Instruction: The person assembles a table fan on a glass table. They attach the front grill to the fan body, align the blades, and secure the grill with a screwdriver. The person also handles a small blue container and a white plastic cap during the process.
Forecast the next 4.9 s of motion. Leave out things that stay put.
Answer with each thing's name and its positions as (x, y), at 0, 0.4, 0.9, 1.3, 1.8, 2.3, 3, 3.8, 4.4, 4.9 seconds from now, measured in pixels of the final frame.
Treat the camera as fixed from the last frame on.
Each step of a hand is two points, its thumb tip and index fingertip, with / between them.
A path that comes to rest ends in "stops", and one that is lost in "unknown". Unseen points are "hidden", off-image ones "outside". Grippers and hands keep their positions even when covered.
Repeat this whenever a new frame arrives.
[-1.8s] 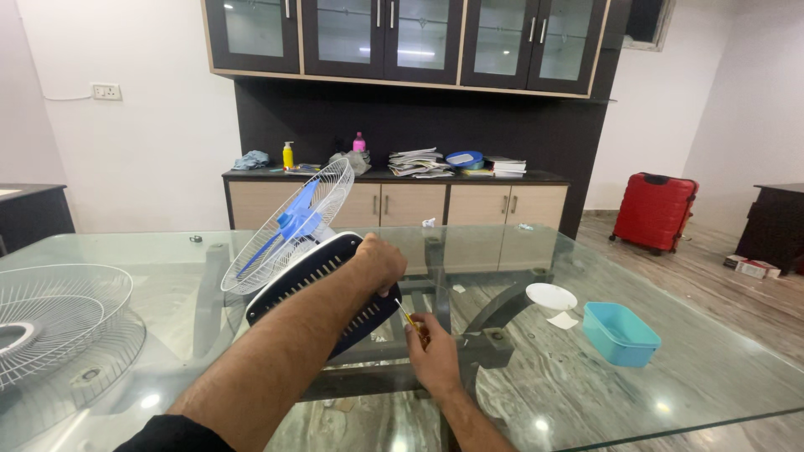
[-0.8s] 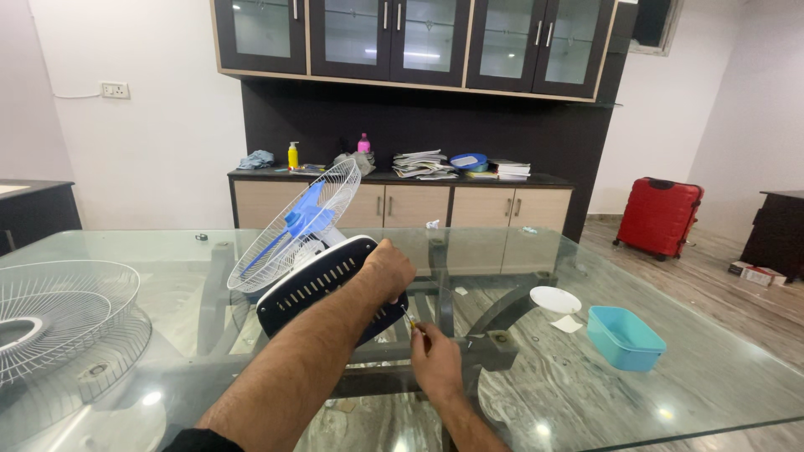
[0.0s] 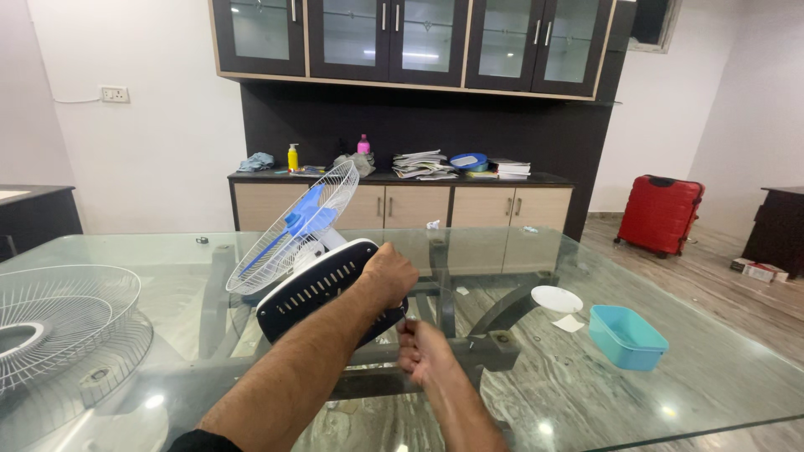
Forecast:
white table fan with blue blades: (319, 246) (314, 239) (307, 248) (320, 259) (330, 255) (329, 273) (332, 268) (325, 266) stops
yellow-handled screwdriver: (407, 326) (422, 324) (437, 324) (477, 321) (408, 346) (439, 328) (426, 335) (422, 335) (426, 346) (424, 304)
white wire front grill: (15, 338) (15, 338) (15, 338) (15, 338) (15, 338) (15, 338) (15, 338) outside (81, 347) (98, 304)
left hand: (393, 301)/(392, 287) (420, 300)/(417, 279) (334, 303)/(310, 280) (415, 279)/(407, 277) (312, 324)/(313, 306) (381, 350)/(373, 346) (361, 326)/(348, 323) (114, 362)/(87, 352) (180, 358)/(151, 371) (195, 322)/(171, 322)
right hand: (409, 322)/(404, 328) (423, 320)/(415, 332) (431, 326)/(426, 331) (466, 317)/(474, 317) (399, 341)/(406, 351) (433, 326)/(434, 315) (419, 333)/(420, 341) (415, 335)/(417, 344) (416, 342)/(419, 351) (417, 306)/(421, 315)

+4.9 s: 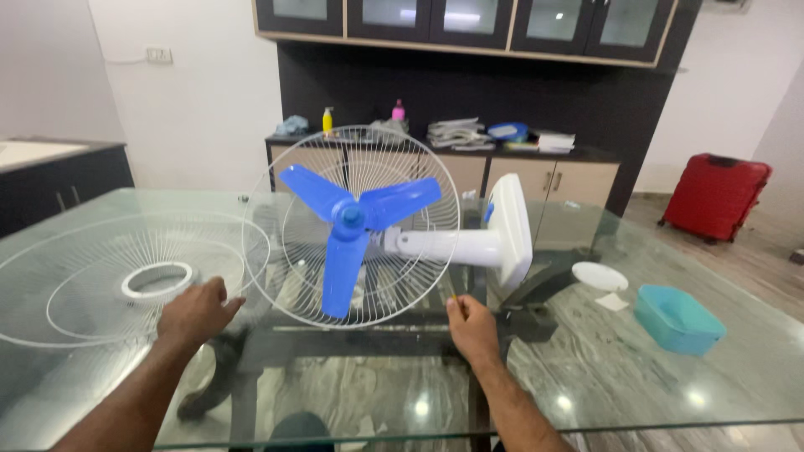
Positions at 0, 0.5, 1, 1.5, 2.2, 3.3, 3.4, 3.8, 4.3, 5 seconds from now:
white table fan with blue blades: (382, 236) (382, 236) (382, 236) (382, 236) (381, 252) (375, 275) (374, 276) (340, 291) (346, 296) (385, 286)
yellow-handled screwdriver: (456, 298) (456, 309) (454, 326) (455, 325) (455, 324) (455, 329) (455, 330) (397, 363) (408, 362) (397, 355)
white wire front grill: (160, 280) (159, 291) (153, 305) (152, 316) stops
left hand: (242, 302)/(220, 301) (230, 319)/(225, 317) (232, 334)/(227, 336) (239, 325)/(224, 300) (371, 338)/(369, 301) (365, 341)/(364, 304) (365, 340)/(364, 302) (367, 349)/(367, 305) (371, 352)/(363, 300) (359, 355)/(354, 313)
right hand: (450, 300)/(453, 308) (449, 310)/(451, 316) (447, 326)/(448, 334) (448, 326)/(450, 335) (448, 325)/(448, 334) (449, 330)/(450, 338) (450, 334)/(452, 340) (397, 372)/(397, 363) (402, 367)/(404, 357) (395, 361)/(400, 352)

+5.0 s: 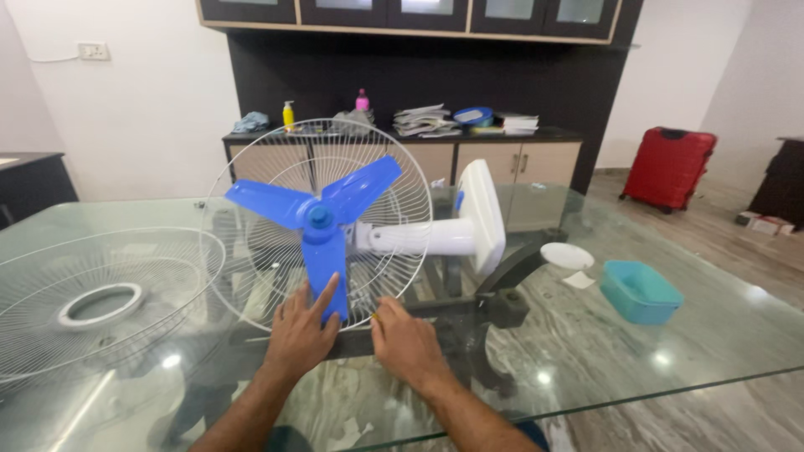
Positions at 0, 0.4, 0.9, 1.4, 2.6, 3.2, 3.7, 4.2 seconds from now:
white table fan with blue blades: (352, 234) (355, 227) (360, 226) (360, 227) (368, 221) (367, 212) (369, 212) (370, 219)
yellow-handled screwdriver: (376, 315) (383, 307) (392, 305) (425, 293) (455, 284) (449, 292) (442, 291) (440, 290)
left hand: (336, 317)/(329, 275) (334, 308)/(295, 273) (352, 325)/(339, 311) (356, 334)/(337, 330) (339, 309)/(331, 311) (320, 254)/(315, 242) (385, 249)/(372, 253) (427, 258)/(415, 257)
right hand: (374, 321)/(379, 312) (379, 313)/(386, 309) (390, 309)/(397, 299) (416, 291)/(421, 295) (447, 281)/(460, 278) (440, 289)/(447, 289) (437, 293)/(441, 293) (436, 291)/(439, 292)

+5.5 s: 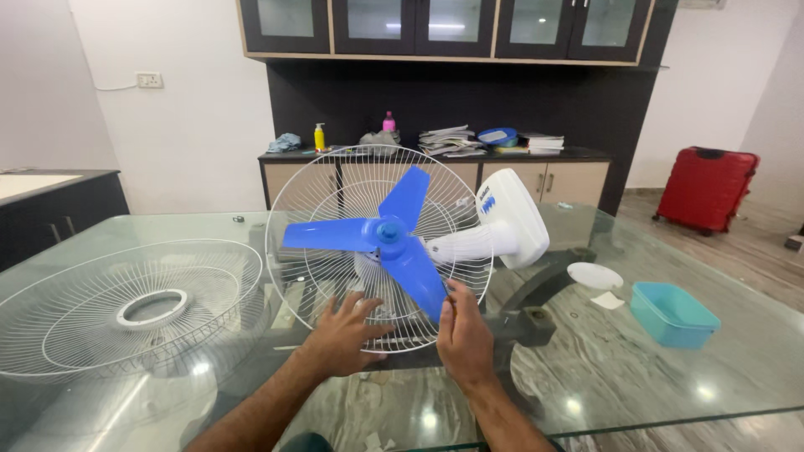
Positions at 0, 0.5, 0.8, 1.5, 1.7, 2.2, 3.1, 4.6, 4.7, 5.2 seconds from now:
white table fan with blue blades: (410, 246) (409, 247) (403, 249) (407, 251) (409, 254) (413, 251) (396, 253) (392, 238) (392, 234) (384, 229)
yellow-handled screwdriver: hidden hidden hidden hidden hidden (479, 308) (457, 314) (607, 271) (569, 273) (417, 342)
small turquoise plastic container: (673, 314) (673, 314) (673, 314) (673, 314) (673, 314) (673, 314) (673, 314) (584, 256) (544, 255) (397, 335)
left hand: (384, 363)/(390, 331) (387, 352)/(381, 326) (375, 276)/(369, 269) (390, 245)/(386, 229) (370, 236)/(364, 220) (196, 354)/(200, 328) (192, 318)/(191, 317) (376, 338)/(383, 322) (377, 332)/(382, 316) (357, 317)/(362, 303)
right hand: (449, 304)/(451, 284) (438, 306)/(439, 292) (437, 305)/(437, 297) (435, 313)/(437, 309) (441, 311)/(440, 308) (470, 307)/(485, 290) (449, 316)/(479, 295) (601, 278)/(609, 273) (564, 279)/(570, 274) (421, 355)/(424, 342)

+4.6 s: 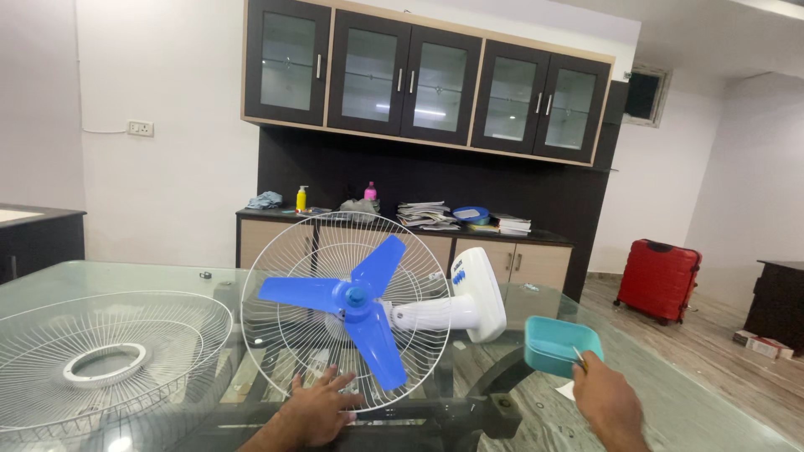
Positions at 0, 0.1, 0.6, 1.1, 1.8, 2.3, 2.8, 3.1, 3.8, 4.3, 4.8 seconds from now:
yellow-handled screwdriver: (583, 363) (548, 363) (397, 427) (459, 376) (423, 445) stops
small turquoise plastic container: (562, 347) (525, 344) (376, 418) (379, 415) (383, 416) (381, 416) (380, 417) (374, 417) stops
left hand: (351, 420)/(359, 401) (352, 412)/(359, 394) (333, 393)/(338, 377) (343, 397)/(326, 353) (376, 450)/(360, 391) outside/(358, 393) outside/(350, 377) outside/(342, 375) outside/(343, 378) stops
right hand: (576, 368)/(584, 364) (542, 367)/(547, 362) (397, 442)/(401, 427) (451, 384)/(455, 370) (440, 397)/(427, 380) (446, 406)/(435, 393) (426, 364)/(417, 357) (398, 372)/(385, 365) (482, 413)/(483, 397) (465, 418)/(461, 410) (416, 384)/(412, 378)

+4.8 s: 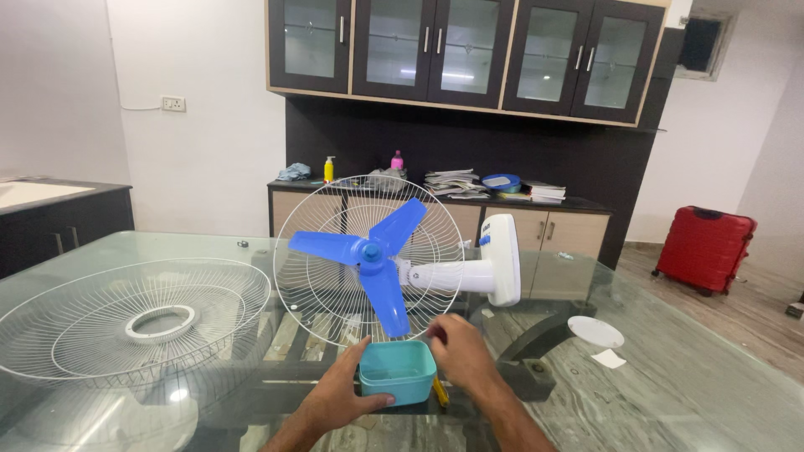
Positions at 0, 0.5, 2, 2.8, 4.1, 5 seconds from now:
small turquoise plastic container: (397, 372) (396, 372) (396, 374) (395, 373) (398, 377) (386, 320)
left hand: (391, 402)/(365, 337) (389, 402)/(365, 336) (392, 406)/(368, 339) (389, 406)/(364, 337) (394, 407)/(369, 339) (332, 314)/(359, 315)
right hand: (436, 340)/(433, 335) (502, 342)/(501, 336) (412, 336)/(409, 331) (564, 379)/(573, 367) (419, 347)/(418, 342) (406, 312)/(412, 289)

